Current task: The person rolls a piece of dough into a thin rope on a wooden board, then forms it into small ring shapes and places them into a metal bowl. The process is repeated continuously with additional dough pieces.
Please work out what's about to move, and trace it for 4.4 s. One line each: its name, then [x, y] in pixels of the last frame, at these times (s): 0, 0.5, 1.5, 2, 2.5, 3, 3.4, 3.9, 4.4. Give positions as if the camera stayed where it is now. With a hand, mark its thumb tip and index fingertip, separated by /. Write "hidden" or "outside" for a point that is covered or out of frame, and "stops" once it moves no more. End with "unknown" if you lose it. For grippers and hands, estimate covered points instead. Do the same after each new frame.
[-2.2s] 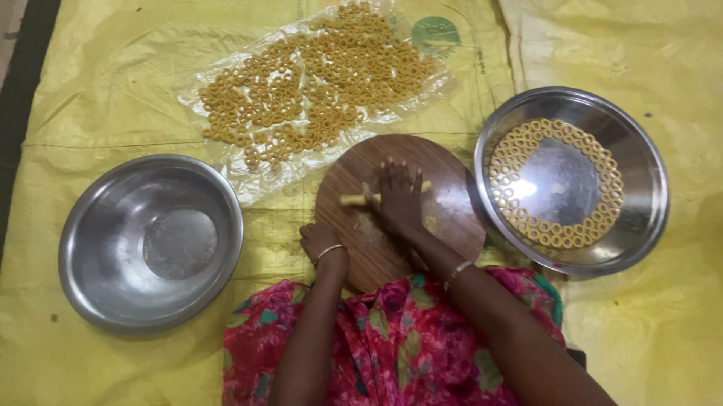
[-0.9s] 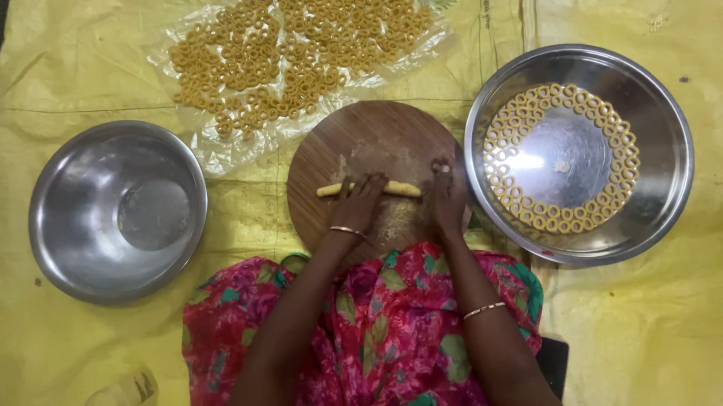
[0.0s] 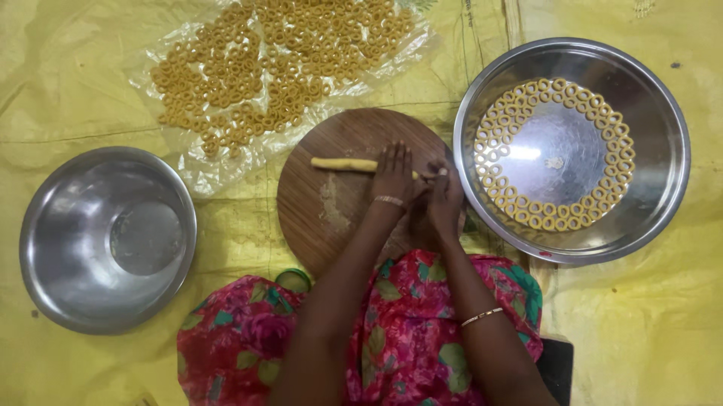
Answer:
yellow dough rope: [371, 167] [360, 192] [360, 190] [360, 191] [363, 175] [356, 203] [358, 180] [347, 202] [354, 177]
left hand: [426, 183]/[408, 144] [414, 249]/[401, 199] [411, 224]/[389, 179] [406, 232]/[385, 186] [408, 200]/[385, 155] [394, 247]/[368, 203] [395, 196]/[369, 152] [374, 242]/[351, 199] [384, 179]/[350, 139]
right hand: [442, 171]/[435, 161] [448, 174]/[444, 159] [440, 171]/[447, 152] [434, 171]/[439, 152] [432, 172]/[434, 155] [430, 174]/[433, 155] [423, 173]/[434, 154] [391, 202]/[396, 181] [397, 192]/[403, 167]

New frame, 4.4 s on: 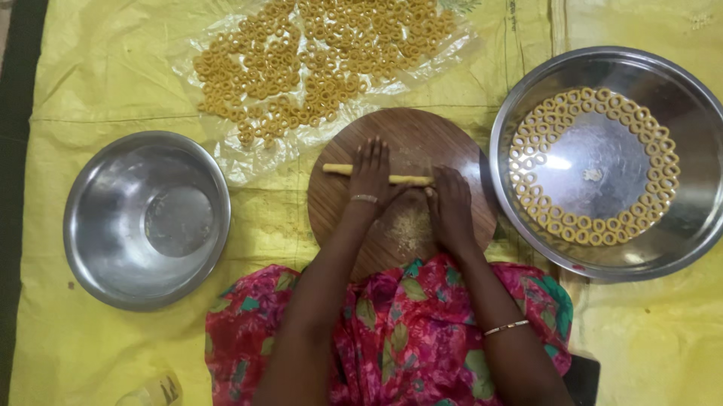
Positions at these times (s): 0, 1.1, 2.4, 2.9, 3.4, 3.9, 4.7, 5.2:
yellow dough rope: [384, 177] [380, 188] [385, 189] [384, 189] [384, 192] [380, 186] [383, 186] [387, 169]
left hand: [414, 181]/[383, 139] [396, 202]/[367, 159] [374, 206]/[350, 164] [357, 203]/[325, 168] [356, 233]/[326, 191] [371, 219]/[349, 195] [377, 224]/[353, 185] [413, 179]/[381, 144]
right hand: [428, 195]/[436, 171] [428, 198]/[430, 176] [424, 193]/[432, 168] [425, 195]/[432, 170] [427, 193]/[434, 167] [427, 191]/[432, 167] [428, 190]/[434, 164] [451, 179]/[458, 159]

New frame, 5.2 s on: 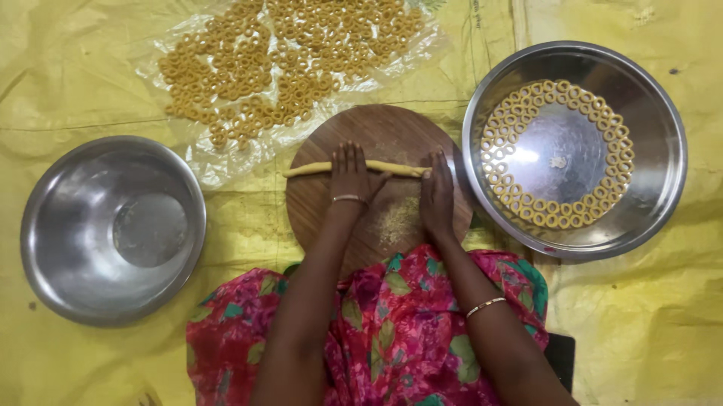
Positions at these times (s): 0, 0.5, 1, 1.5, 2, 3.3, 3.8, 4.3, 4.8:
yellow dough rope: [365, 166] [360, 188] [362, 164] [364, 187] [365, 166] [394, 175] [403, 174] [401, 171] [403, 177]
left hand: [390, 175]/[357, 141] [379, 216]/[359, 185] [404, 168]/[379, 139] [413, 220]/[398, 188] [430, 181]/[415, 148] [467, 162]/[466, 141] [361, 179]/[355, 173] [361, 166]/[360, 162] [373, 182]/[377, 164]
right hand: [428, 172]/[433, 153] [435, 172]/[440, 153] [436, 169]/[441, 150] [459, 168]/[454, 151] [466, 166]/[456, 150] [483, 165]/[471, 150] [454, 161]/[445, 155] [431, 171]/[431, 162] [433, 181]/[436, 160]

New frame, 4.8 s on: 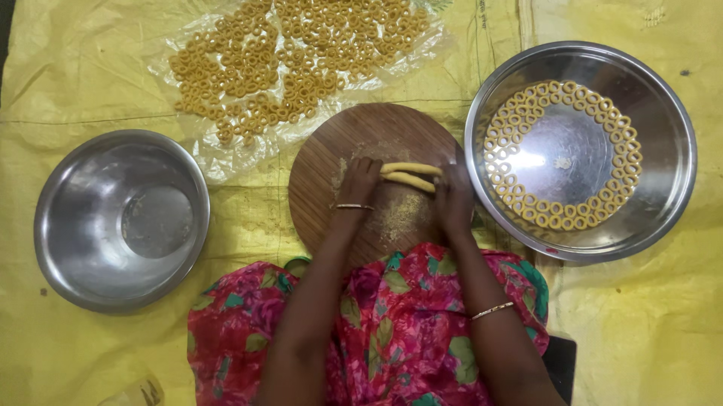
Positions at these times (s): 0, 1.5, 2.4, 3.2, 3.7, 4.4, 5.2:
yellow dough rope: [407, 175] [375, 205] [368, 193] [352, 165] [365, 194] [402, 182] [396, 193]
left hand: [377, 179]/[381, 161] [357, 229]/[308, 185] stops
right hand: [436, 179]/[440, 158] [391, 229]/[388, 196] [357, 212]/[346, 184] [313, 162]/[305, 133] [346, 210]/[342, 196] [359, 212]/[358, 181] [353, 237]/[345, 208]

